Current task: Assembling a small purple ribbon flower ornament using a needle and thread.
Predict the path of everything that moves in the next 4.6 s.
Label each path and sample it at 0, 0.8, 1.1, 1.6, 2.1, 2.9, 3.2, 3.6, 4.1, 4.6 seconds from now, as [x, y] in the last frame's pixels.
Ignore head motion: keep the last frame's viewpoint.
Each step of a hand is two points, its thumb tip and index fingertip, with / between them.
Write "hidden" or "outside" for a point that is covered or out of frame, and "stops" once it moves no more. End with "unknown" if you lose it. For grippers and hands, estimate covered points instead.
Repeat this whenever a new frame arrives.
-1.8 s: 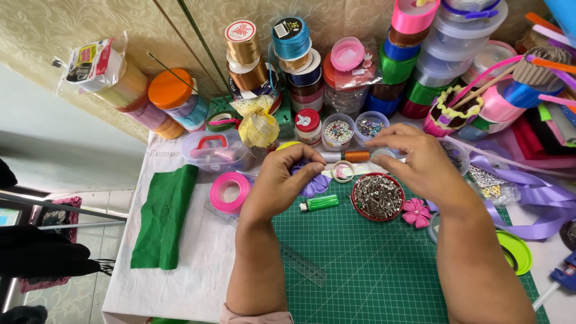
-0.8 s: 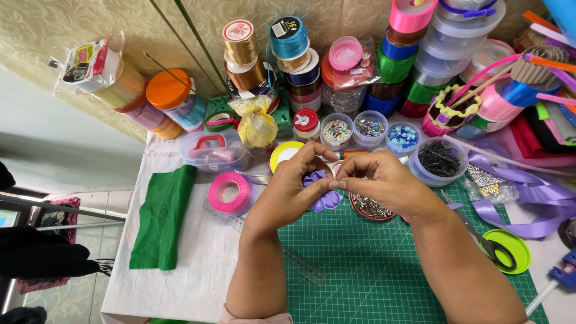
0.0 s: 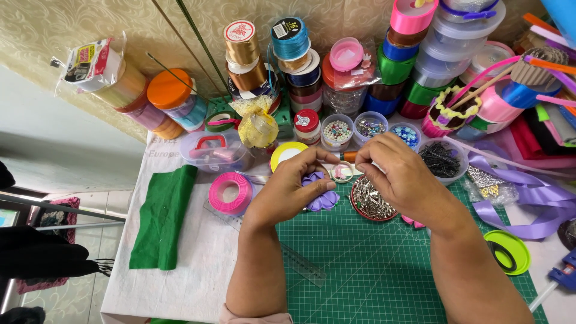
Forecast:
purple ribbon flower: [320, 193] [311, 173] [317, 181] [325, 201] [329, 197] [325, 176] [349, 210] [337, 186] [337, 192] [340, 206]
sewing needle with thread: [347, 164] [342, 166] [345, 166] [350, 167] [355, 167] [376, 172] [374, 150] [330, 145] [353, 177] [351, 155]
left hand: [335, 184]/[342, 159] [319, 155]/[311, 125] [328, 167]/[319, 130] [339, 196]/[336, 149] [343, 189]/[340, 144] [330, 165]/[318, 123] [362, 210]/[370, 154] [344, 177]/[333, 126] [348, 188]/[340, 134] [352, 202]/[355, 146]
right hand: [359, 163]/[361, 167] [359, 170]/[356, 179] [360, 184]/[350, 196] [335, 219]/[333, 216] [367, 169]/[357, 169] [393, 172]/[387, 171] [382, 141]/[378, 141] [374, 165]/[362, 150] [365, 173]/[360, 175] [365, 160]/[364, 125]

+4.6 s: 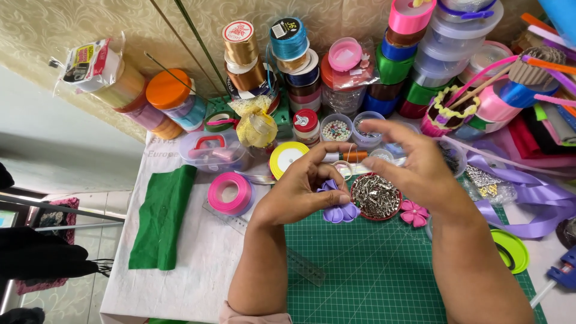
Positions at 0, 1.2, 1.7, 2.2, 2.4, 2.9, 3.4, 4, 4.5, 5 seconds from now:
purple ribbon flower: [338, 205] [344, 208] [345, 208] [316, 169] [320, 170] [320, 174] [324, 177] stops
sewing needle with thread: [349, 155] [371, 146] [378, 135] [333, 158] [327, 156] [333, 162] [333, 163] [338, 166] stops
left hand: [350, 201]/[354, 146] [356, 206]/[359, 146] [357, 206]/[359, 144] [318, 154]/[291, 111] [322, 157]/[294, 112] [327, 165]/[303, 112] [330, 170]/[305, 112] [334, 173]/[311, 110] [336, 173]/[308, 114] [336, 173]/[306, 113]
right hand: [363, 159]/[362, 125] [389, 135]/[379, 139] [395, 126]/[383, 128] [347, 155]/[337, 158] [339, 150]/[331, 151] [338, 159]/[337, 158] [335, 160]/[337, 163] [338, 166]/[340, 162] [340, 161]/[342, 157] [343, 157]/[338, 159]

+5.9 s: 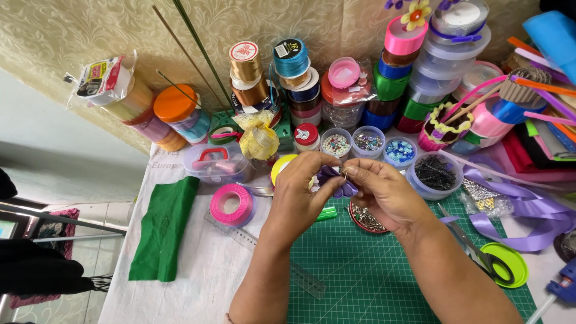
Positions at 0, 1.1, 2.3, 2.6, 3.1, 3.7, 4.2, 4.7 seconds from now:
purple ribbon flower: [337, 182] [344, 184] [361, 188] [361, 176] [349, 167] [355, 173] [359, 164] [363, 165]
sewing needle with thread: [345, 173] [333, 168] [366, 179] [362, 174] hidden hidden hidden hidden
left hand: [346, 179]/[343, 165] [326, 161]/[325, 167] [356, 190]/[352, 178] [350, 175]/[348, 173] [332, 159]/[336, 166] [339, 163]/[338, 169] [335, 161]/[339, 167] [350, 165]/[349, 172]
right hand: [345, 166]/[338, 170] [349, 174]/[343, 174] [371, 165]/[364, 165] [374, 163]/[367, 161] [357, 164]/[352, 162] [358, 166]/[351, 163] [370, 162]/[359, 162] [360, 163]/[360, 164]

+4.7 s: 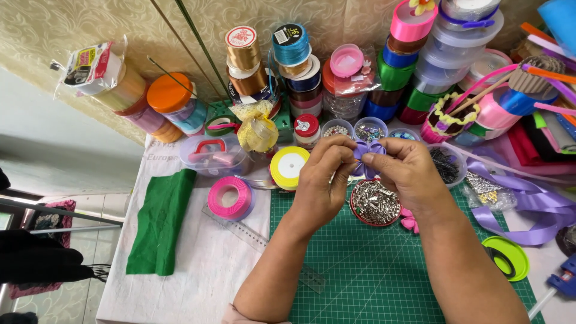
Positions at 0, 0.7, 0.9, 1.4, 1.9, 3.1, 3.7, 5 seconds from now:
purple ribbon flower: [366, 158] [363, 159] [358, 156] [355, 155] [359, 161] [358, 167] [361, 167] [347, 171]
sewing needle with thread: hidden hidden hidden hidden hidden [359, 174] [356, 165] [349, 158]
left hand: [354, 158]/[352, 166] [340, 153]/[344, 158] [334, 149]/[338, 156] [335, 149]/[338, 156] [350, 155]/[353, 160] [350, 158]/[348, 151] [355, 161]/[355, 159] [333, 146]/[332, 154]
right hand: [363, 156]/[363, 157] [380, 155]/[369, 153] [374, 159]/[360, 156] [383, 145]/[357, 147] [343, 165]/[343, 158] [349, 162]/[350, 154] [361, 160]/[355, 155] [362, 162]/[358, 161]

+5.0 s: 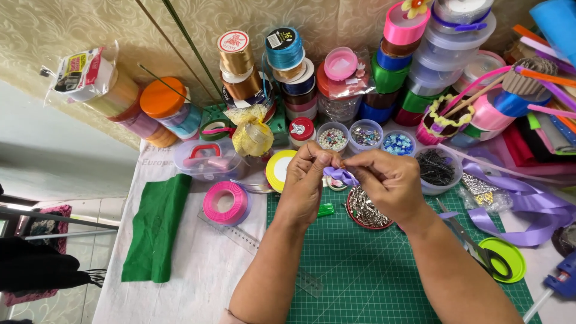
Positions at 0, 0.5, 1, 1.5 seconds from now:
purple ribbon flower: [340, 176] [343, 208] [350, 235] [363, 226]
sewing needle with thread: [342, 164] [350, 176] [352, 201] [356, 187]
left hand: [327, 152]/[325, 160] [354, 186]/[348, 191] [369, 214]/[365, 217] [366, 200]/[360, 208]
right hand: [355, 168]/[351, 167] [361, 170]/[350, 174] [358, 186]/[354, 195] [362, 154]/[350, 141]

